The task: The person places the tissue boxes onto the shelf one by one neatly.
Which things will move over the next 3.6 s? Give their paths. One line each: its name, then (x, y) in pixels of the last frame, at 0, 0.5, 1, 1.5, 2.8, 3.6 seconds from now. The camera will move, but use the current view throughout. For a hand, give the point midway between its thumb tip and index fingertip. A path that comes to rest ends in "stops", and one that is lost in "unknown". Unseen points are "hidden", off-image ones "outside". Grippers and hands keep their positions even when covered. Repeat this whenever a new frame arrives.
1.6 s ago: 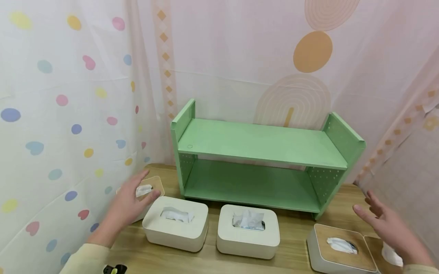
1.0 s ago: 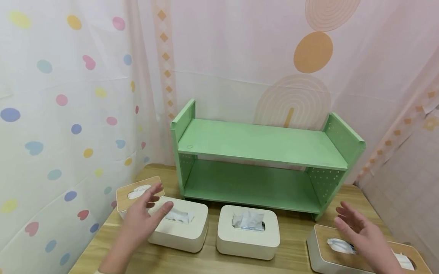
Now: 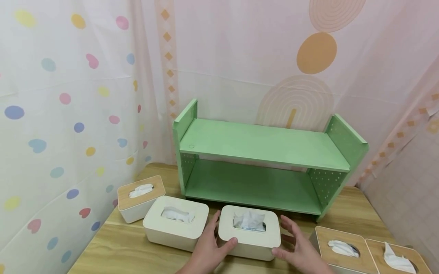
cream tissue box: (250, 231) (250, 232) (251, 232) (257, 218) (229, 181) (214, 174)
left hand: (217, 222) (217, 224) (218, 225) (223, 211) (196, 192) (184, 185)
right hand: (266, 229) (264, 230) (265, 228) (271, 217) (243, 192) (226, 186)

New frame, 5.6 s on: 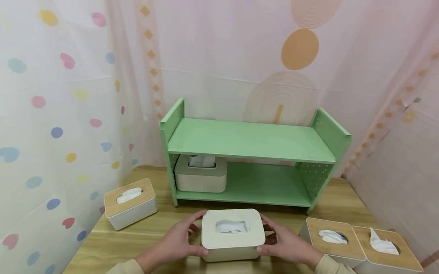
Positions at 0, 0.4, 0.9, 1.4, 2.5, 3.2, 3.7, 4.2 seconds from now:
cream tissue box: (233, 234) (233, 233) (235, 232) (262, 204) (266, 187) (266, 185) (266, 179) (266, 179)
left hand: (198, 228) (199, 228) (201, 226) (226, 201) (233, 201) (235, 201) (237, 194) (237, 194)
right hand: (247, 228) (247, 225) (250, 223) (275, 199) (281, 199) (282, 206) (279, 199) (278, 199)

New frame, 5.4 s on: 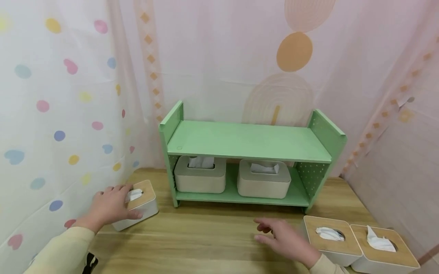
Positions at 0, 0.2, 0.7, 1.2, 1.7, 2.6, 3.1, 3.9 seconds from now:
white tissue box with wooden lid: (134, 204) (133, 204) (143, 222) (194, 231) (215, 234) (213, 233) (215, 232) (217, 205)
left hand: (130, 198) (126, 199) (137, 215) (187, 226) (202, 226) (185, 228) (188, 225) (188, 202)
right hand: (243, 228) (242, 233) (240, 234) (238, 235) (236, 233) (228, 225) (225, 226) (233, 203)

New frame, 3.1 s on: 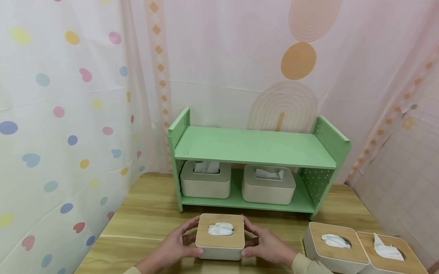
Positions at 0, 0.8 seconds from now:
white tissue box with wooden lid: (220, 236) (223, 208)
left hand: (193, 229) (194, 205)
right hand: (230, 230) (238, 206)

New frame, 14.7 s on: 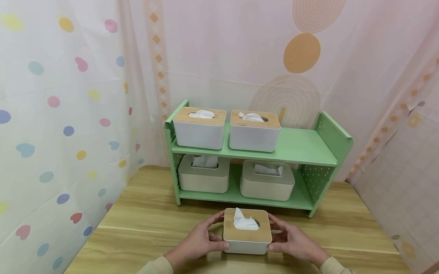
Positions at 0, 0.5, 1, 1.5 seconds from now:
white tissue box with wooden lid: (247, 231) (247, 229) (258, 228) (312, 196)
left hand: (217, 225) (218, 224) (230, 221) (274, 187)
right hand: (257, 226) (257, 225) (270, 223) (327, 193)

